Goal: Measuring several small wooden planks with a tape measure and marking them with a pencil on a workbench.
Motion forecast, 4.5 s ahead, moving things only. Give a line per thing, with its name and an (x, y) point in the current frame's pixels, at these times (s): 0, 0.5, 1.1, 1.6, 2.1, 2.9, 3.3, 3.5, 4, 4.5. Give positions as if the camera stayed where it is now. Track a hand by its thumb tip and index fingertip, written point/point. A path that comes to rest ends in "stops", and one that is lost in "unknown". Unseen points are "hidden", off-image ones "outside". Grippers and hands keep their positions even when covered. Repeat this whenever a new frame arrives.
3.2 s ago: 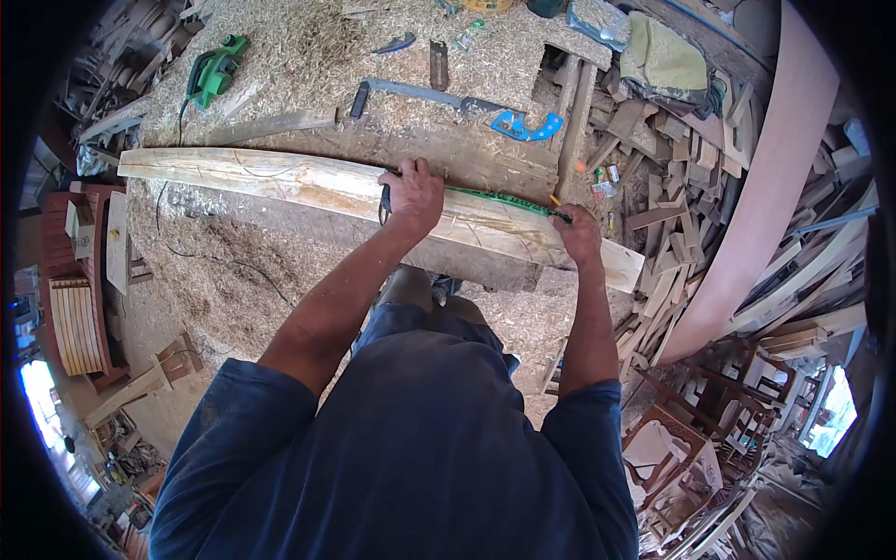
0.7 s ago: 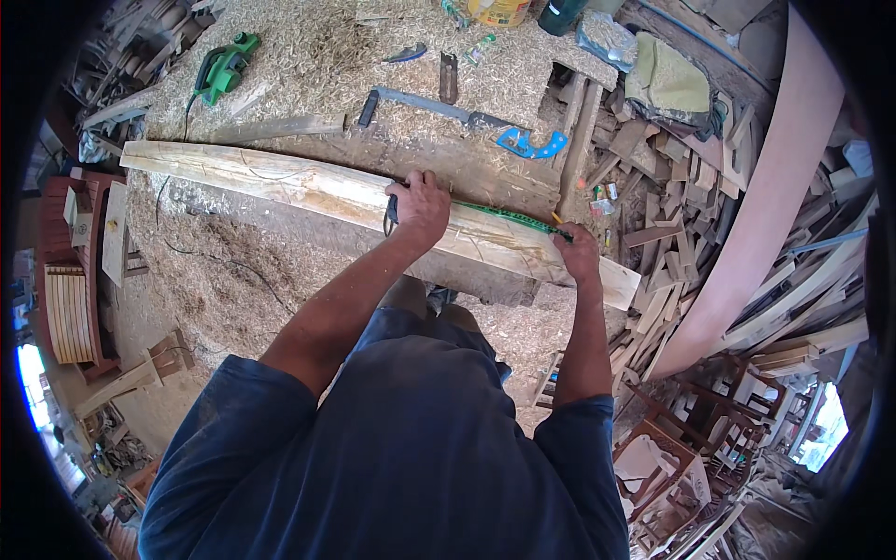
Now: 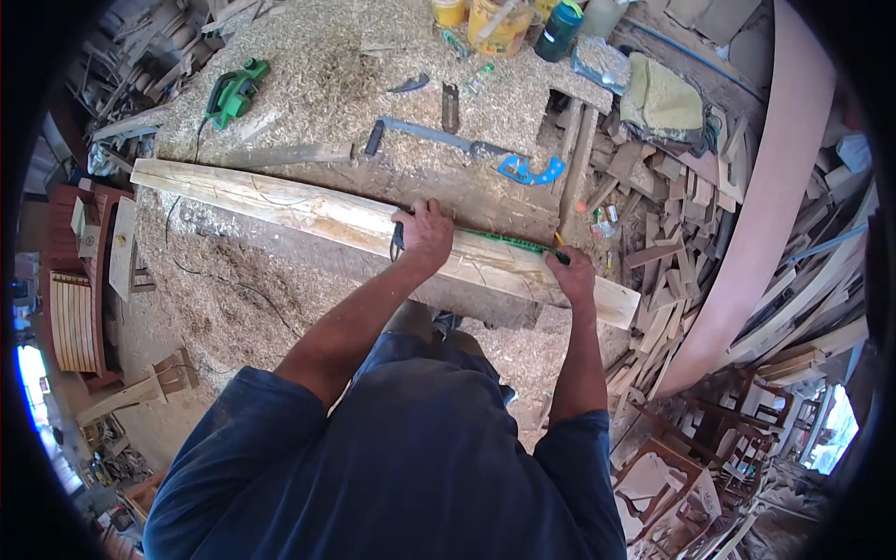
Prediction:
yellow pencil: (560, 239) (560, 240) (562, 241) (565, 238) (571, 235) (576, 229) (564, 226) (585, 242) (556, 288) (536, 276)
right hand: (548, 257)/(558, 252) (546, 256)/(560, 253) (547, 258)/(561, 254) (552, 255)/(559, 252) (549, 254)/(564, 244) (528, 249)/(562, 228) (518, 248)/(555, 228) (534, 250)/(566, 236) (556, 282)/(561, 275) (532, 278)/(542, 263)

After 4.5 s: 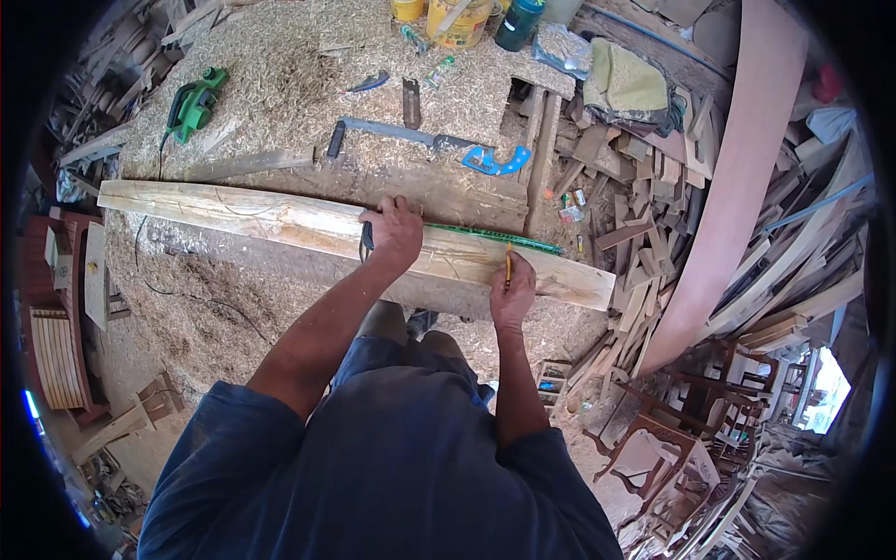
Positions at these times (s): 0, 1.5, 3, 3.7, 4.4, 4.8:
tape measure with dark case and green blade: (370, 235) (370, 236) (369, 237) (381, 213) (311, 184) (271, 170)
yellow pencil: (508, 267) (484, 263) (461, 265) (464, 264) (484, 288) (495, 301)
left hand: (409, 228)/(404, 221) (408, 229)/(404, 221) (407, 232)/(404, 224) (414, 212)/(408, 207) (318, 154)/(320, 157) (296, 156)/(297, 150)
right hand: (504, 270)/(513, 254) (478, 267)/(486, 248) (457, 267)/(463, 250) (461, 263)/(464, 248) (474, 240)/(474, 245) (508, 309)/(504, 300)

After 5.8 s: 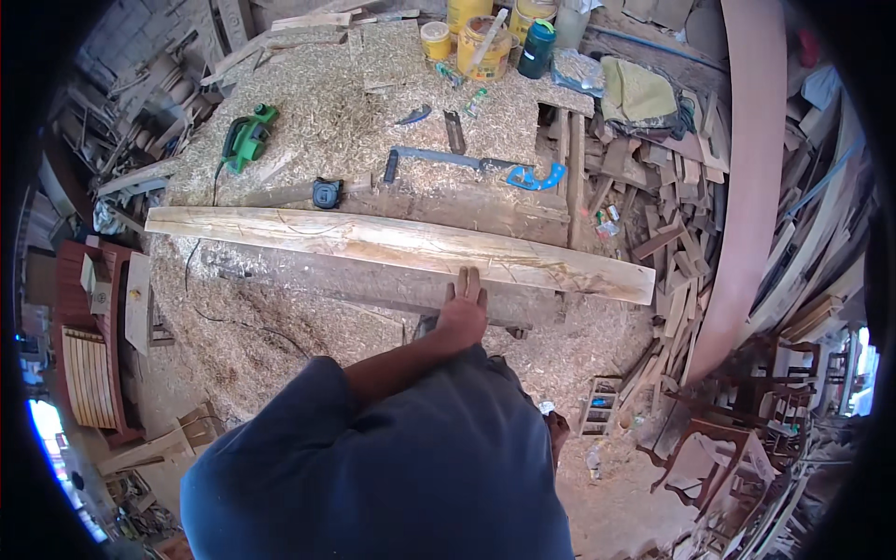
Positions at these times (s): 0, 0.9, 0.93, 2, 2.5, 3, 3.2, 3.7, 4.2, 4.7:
left hand: (486, 315)/(483, 286) (454, 300)/(446, 268) (446, 296)/(436, 264) unknown
right hand: (552, 413)/(545, 417) (545, 424)/(538, 427) (543, 424)/(537, 426) (499, 416)/(496, 414) (492, 435)/(492, 432) (521, 459)/(518, 456) (528, 472)/(524, 470) (561, 465)/(557, 461) (636, 410)/(632, 409) (640, 373)/(647, 377)

